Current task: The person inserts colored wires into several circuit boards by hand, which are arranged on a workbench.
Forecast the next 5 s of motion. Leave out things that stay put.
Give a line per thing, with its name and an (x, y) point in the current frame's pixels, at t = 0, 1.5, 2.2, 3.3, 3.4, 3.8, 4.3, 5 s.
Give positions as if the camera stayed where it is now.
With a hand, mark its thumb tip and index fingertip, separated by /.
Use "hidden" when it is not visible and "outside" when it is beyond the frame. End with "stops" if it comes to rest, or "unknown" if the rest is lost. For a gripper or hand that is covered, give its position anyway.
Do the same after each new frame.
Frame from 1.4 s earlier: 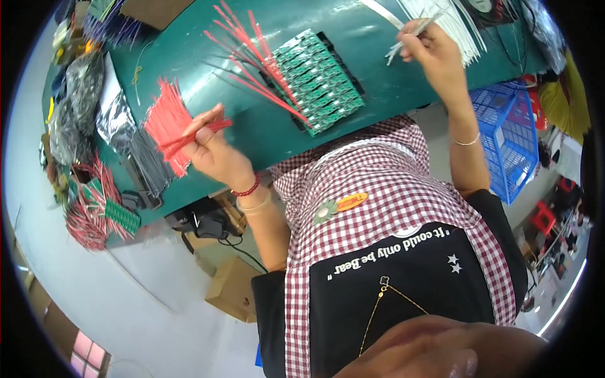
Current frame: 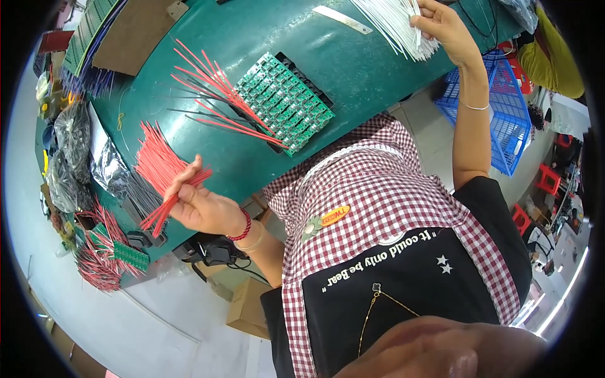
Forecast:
bunch of red wires: (177, 196) (218, 69) (225, 72) (223, 77) (209, 80) (224, 78) stops
bunch of white wires: (416, 23) (302, 37) (256, 55) (257, 64) (261, 59) (264, 59) (258, 61) (257, 65)
left hand: (177, 186)/(180, 173) (222, 78)/(216, 71) (228, 86)/(220, 78) (226, 88)/(215, 79) (219, 84)/(206, 77) (231, 83)/(221, 75) stops
right hand: (414, 19)/(420, 21) (294, 32)/(291, 36) (248, 64)/(255, 68) (253, 78)/(259, 75) (257, 74)/(261, 71) (256, 68)/(275, 67) (251, 73)/(263, 70) (250, 75)/(263, 70)

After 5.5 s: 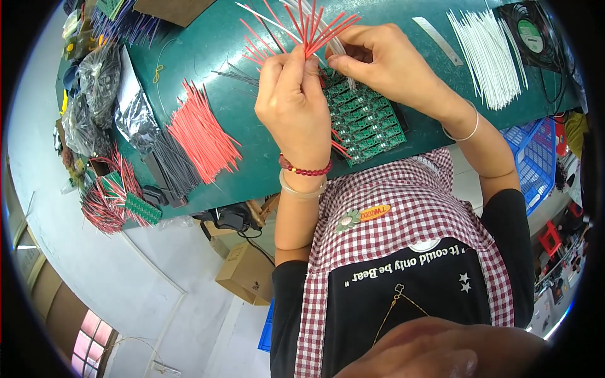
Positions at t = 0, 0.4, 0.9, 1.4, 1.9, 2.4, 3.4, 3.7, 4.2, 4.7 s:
bunch of red wires: (309, 47) (289, 50) (316, 58) (311, 58) (312, 58) (315, 58) (320, 58) stops
bunch of white wires: (337, 47) (345, 42) (349, 49) (347, 45) (349, 47) (353, 50) (352, 53) (350, 52) (348, 51) (339, 52)
right hand: (334, 60)/(335, 53) (339, 55)/(346, 54) (341, 58)/(355, 59) (336, 55)/(357, 53) (338, 53)/(358, 49) (341, 57)/(356, 51) (345, 60)/(354, 52) (344, 60)/(353, 52) (344, 58)/(351, 50) (338, 62)/(343, 54)

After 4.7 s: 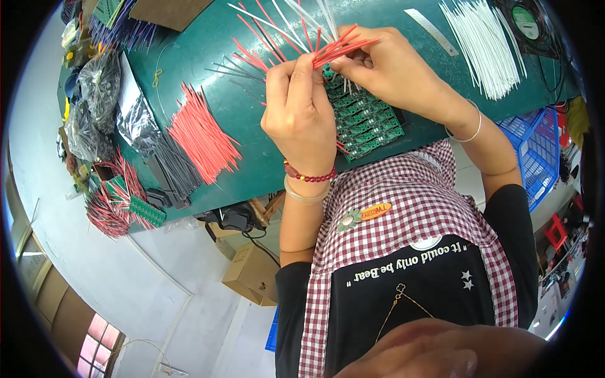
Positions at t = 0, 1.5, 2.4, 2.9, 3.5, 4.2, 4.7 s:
bunch of red wires: (320, 58) (318, 54) (324, 67) (325, 67) (316, 58) (269, 99) (306, 85)
bunch of white wires: (337, 52) (381, 54) (348, 56) (343, 55) (330, 61) (354, 53) (370, 60)
left hand: (314, 68)/(309, 52) (313, 66)/(310, 55) (318, 73)/(314, 60) (319, 75)/(314, 62) (315, 74)/(307, 51) (291, 101)/(295, 80) (324, 89)/(312, 86)
right hand: (337, 63)/(341, 54) (373, 69)/(379, 67) (339, 67)/(349, 59) (334, 66)/(347, 57) (330, 70)/(336, 57) (351, 71)/(362, 67) (353, 74)/(362, 70)

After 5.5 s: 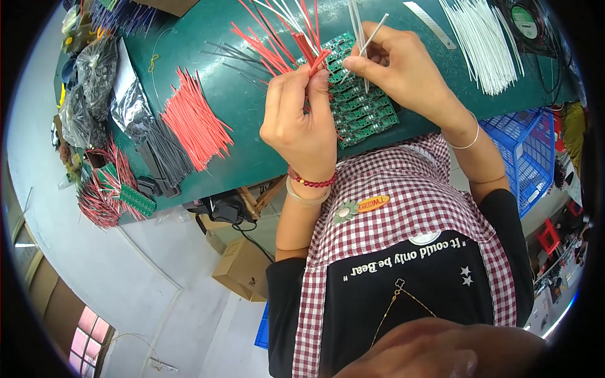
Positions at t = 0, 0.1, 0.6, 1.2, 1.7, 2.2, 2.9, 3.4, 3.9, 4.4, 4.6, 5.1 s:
bunch of red wires: (313, 63) (313, 63) (310, 62) (310, 59) (311, 77) (318, 75) (310, 74) (314, 70) (321, 72) (327, 77) (326, 75) (332, 79)
bunch of white wires: (362, 51) (362, 51) (354, 54) (365, 42) (373, 55) (370, 55) (367, 56) (364, 58) (363, 59) (357, 64) (351, 63) (352, 60)
left hand: (320, 71)/(310, 68) (321, 70)/(310, 67) (320, 69)/(311, 68) (321, 68)/(311, 65) (330, 81)/(319, 78) (324, 76)/(315, 75) (320, 76)/(311, 72) (320, 76)/(311, 72) (324, 75)/(316, 75) (325, 77)/(318, 75) stops
right hand: (347, 62)/(364, 57) (348, 62)/(365, 55) (342, 69)/(357, 59) (357, 54)/(358, 44) (361, 67)/(359, 63) (356, 67)/(357, 65) (352, 66)/(362, 65) (351, 67)/(359, 65) (351, 70)/(358, 64) (347, 81)/(352, 72) (347, 82)/(356, 76) (344, 79)/(358, 74)

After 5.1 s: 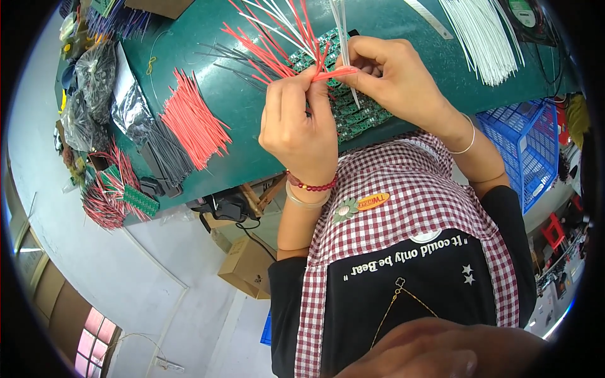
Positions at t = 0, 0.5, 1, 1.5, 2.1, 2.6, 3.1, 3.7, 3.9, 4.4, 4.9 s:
bunch of red wires: (325, 75) (329, 78) (308, 64) (315, 82) (323, 91) (326, 85) (329, 84) (321, 67) (321, 67) (319, 69) (317, 88)
bunch of white wires: (345, 55) (343, 55) (339, 60) (363, 59) (364, 62) (364, 63) (358, 66) (346, 65) (344, 67) (381, 63) (372, 68)
left hand: (317, 76)/(312, 72) (322, 79)/(316, 76) (317, 71)/(308, 68) (324, 84)/(311, 90) (327, 82)/(314, 87) (326, 79)/(313, 87) (328, 82)/(317, 85) (330, 78)/(318, 78) (332, 77)/(319, 75) (329, 76)/(313, 79) (332, 91)/(316, 95)
right hand: (338, 74)/(352, 68) (338, 74)/(352, 68) (337, 74)/(353, 69) (349, 78)/(357, 73) (349, 81)/(357, 75) (349, 80)/(356, 75) (344, 87)/(354, 80) (343, 85)/(345, 75) (346, 85)/(340, 70) (366, 82)/(367, 79) (361, 84)/(363, 79)

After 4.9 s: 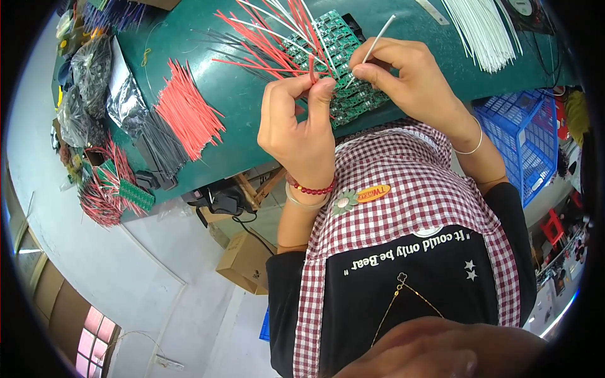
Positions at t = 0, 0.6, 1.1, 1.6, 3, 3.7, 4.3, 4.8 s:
bunch of red wires: (312, 73) (323, 74) (326, 74) (313, 70) (334, 88) hidden hidden hidden
bunch of white wires: (369, 54) (364, 55) (347, 50) hidden hidden hidden hidden hidden
bunch of white wires: hidden hidden hidden (463, 29) (415, 63) (400, 64) (378, 64) (408, 67)
left hand: (328, 76)/(311, 80) (327, 78)/(315, 80) (329, 77)/(316, 81) (333, 72)/(316, 71) (338, 88)/(326, 92) (189, 88)/(183, 92) (199, 88)/(194, 100) (194, 114)/(190, 112)
right hand: (357, 69)/(359, 64) (353, 75)/(357, 69) (345, 76)/(350, 68) (461, 9)/(470, 11) (417, 61)/(409, 51) (400, 61)/(394, 56) (376, 66)/(370, 54) (405, 65)/(401, 59)

